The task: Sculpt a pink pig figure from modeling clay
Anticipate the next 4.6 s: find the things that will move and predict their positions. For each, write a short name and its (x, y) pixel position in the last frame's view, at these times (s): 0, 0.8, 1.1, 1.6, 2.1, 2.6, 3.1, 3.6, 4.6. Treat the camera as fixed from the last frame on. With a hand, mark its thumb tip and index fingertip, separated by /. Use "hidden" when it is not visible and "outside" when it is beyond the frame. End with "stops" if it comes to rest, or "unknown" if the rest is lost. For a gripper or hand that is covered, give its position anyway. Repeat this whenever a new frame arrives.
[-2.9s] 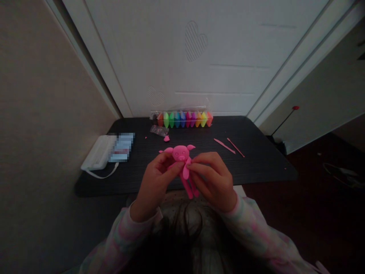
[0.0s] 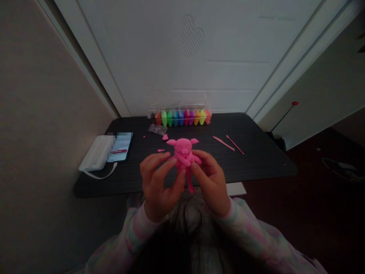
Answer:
pink clay pig figure: (185, 161) (182, 161) (182, 162) (181, 163) (180, 166) (181, 167) (181, 169) (182, 170) (182, 166)
left hand: (180, 171)/(179, 160) (179, 167)/(179, 163) (179, 167)/(180, 165) (181, 164)/(182, 155) (183, 164)/(183, 158) (184, 166)/(185, 158) (182, 166)/(184, 156) (183, 166)/(186, 160) (180, 161)/(185, 157)
right hand: (192, 165)/(191, 154) (189, 167)/(188, 155) (188, 168)/(187, 156) (189, 167)/(190, 157) (190, 168)/(188, 163) (190, 166)/(189, 165) (191, 166)/(191, 165) (192, 165)/(192, 163) (189, 174)/(189, 165)

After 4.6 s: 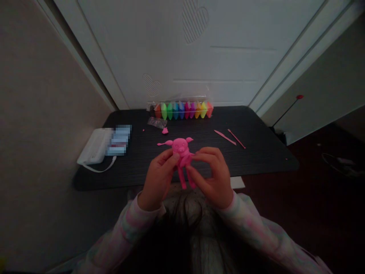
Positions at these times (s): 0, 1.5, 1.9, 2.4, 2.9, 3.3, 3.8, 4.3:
pink clay pig figure: (182, 160) (179, 158) (179, 160) (179, 161) (176, 157) stops
left hand: (180, 154)/(185, 151) (175, 153)/(181, 149) (180, 157)/(181, 149) (184, 158)/(183, 150) (182, 155)/(180, 144) (181, 155)/(181, 144) (180, 154)/(179, 145) (181, 155)/(180, 147)
right hand: (190, 167)/(190, 159) (192, 175)/(187, 169) (191, 173)/(185, 164) (188, 173)/(181, 170) (188, 172)/(188, 168) (187, 168)/(187, 172) stops

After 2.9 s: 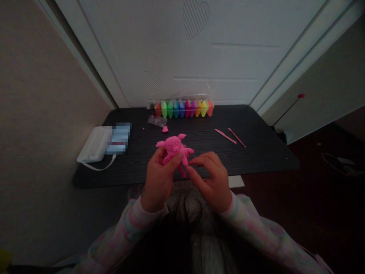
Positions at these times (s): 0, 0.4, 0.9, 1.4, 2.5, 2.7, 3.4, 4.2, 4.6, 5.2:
pink clay pig figure: (177, 155) (177, 155) (175, 156) (177, 156) (189, 162) (189, 161) (193, 142) (187, 145) (194, 145) (194, 145)
left hand: (183, 153)/(181, 143) (182, 153)/(182, 142) (180, 153)/(180, 143) (181, 153)/(180, 145) (191, 166)/(184, 146) (191, 164)/(182, 144) (175, 153)/(171, 146) (178, 155)/(178, 154) (174, 155)/(174, 151) (163, 143)/(166, 144)
right hand: (189, 170)/(189, 167) (187, 167)/(187, 171) (189, 168)/(188, 171) (189, 168)/(188, 172) (205, 158)/(199, 152) (195, 162)/(191, 152) (194, 148)/(194, 136) (189, 146)/(187, 146) (204, 143)/(204, 139) (199, 146)/(201, 141)

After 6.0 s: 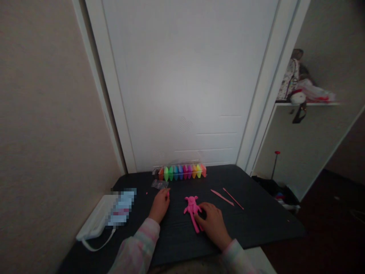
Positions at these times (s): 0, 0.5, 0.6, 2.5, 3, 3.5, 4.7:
pink clay pig figure: (193, 211) (194, 200) (195, 199) (187, 207) stops
right hand: (196, 211)/(196, 206) (196, 208)/(200, 195) (197, 209)/(201, 194) unknown

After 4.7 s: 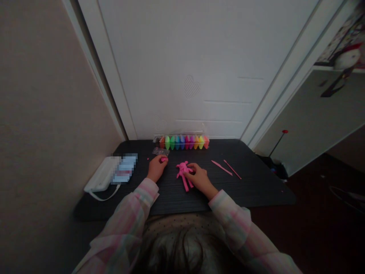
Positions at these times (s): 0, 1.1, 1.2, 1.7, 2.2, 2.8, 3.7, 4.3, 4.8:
pink clay pig figure: (185, 173) (188, 161) (188, 162) (188, 160) (188, 161) (187, 165) (186, 167) (189, 168) (191, 167)
lump of pink clay: (164, 160) (163, 158) (159, 156) (159, 158) (158, 157) (160, 162) (164, 162) (168, 162) (177, 172)
left hand: (167, 160)/(168, 159) (164, 155)/(164, 152) (165, 156)/(163, 151) (164, 155)/(164, 155) (161, 158)/(162, 154) (161, 162)/(162, 160) (162, 156)/(164, 155) (170, 157)/(169, 160) (176, 165)/(181, 170)
right hand: (184, 172)/(187, 168) (193, 162)/(192, 159) (192, 163)/(191, 160) (192, 162)/(191, 160) (192, 162)/(191, 161) (190, 164)/(189, 164) (189, 166)/(189, 167) (193, 167)/(192, 167) (191, 172)/(188, 167)

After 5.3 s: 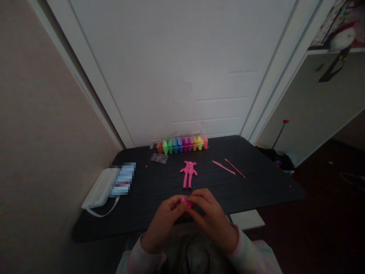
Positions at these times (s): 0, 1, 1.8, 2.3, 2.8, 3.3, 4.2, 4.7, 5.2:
lump of pink clay: (186, 202) (168, 196) (168, 199) (173, 197) (174, 199) (174, 200) (173, 198) (177, 196) (185, 199)
left hand: (190, 201)/(192, 204) (174, 195)/(174, 195) (173, 193)/(174, 200) (177, 197)/(174, 197) (179, 198)/(177, 199) (178, 200)/(175, 200) (176, 196)/(176, 188) (176, 198)/(178, 192) (185, 198)/(189, 189)
right hand: (188, 209)/(183, 200) (189, 175)/(193, 173) (187, 185)/(185, 178) (177, 204)/(175, 199) (178, 201)/(178, 203) (177, 203)/(177, 204) (180, 200)/(176, 196) (192, 189)/(192, 187) (184, 198)/(183, 195)

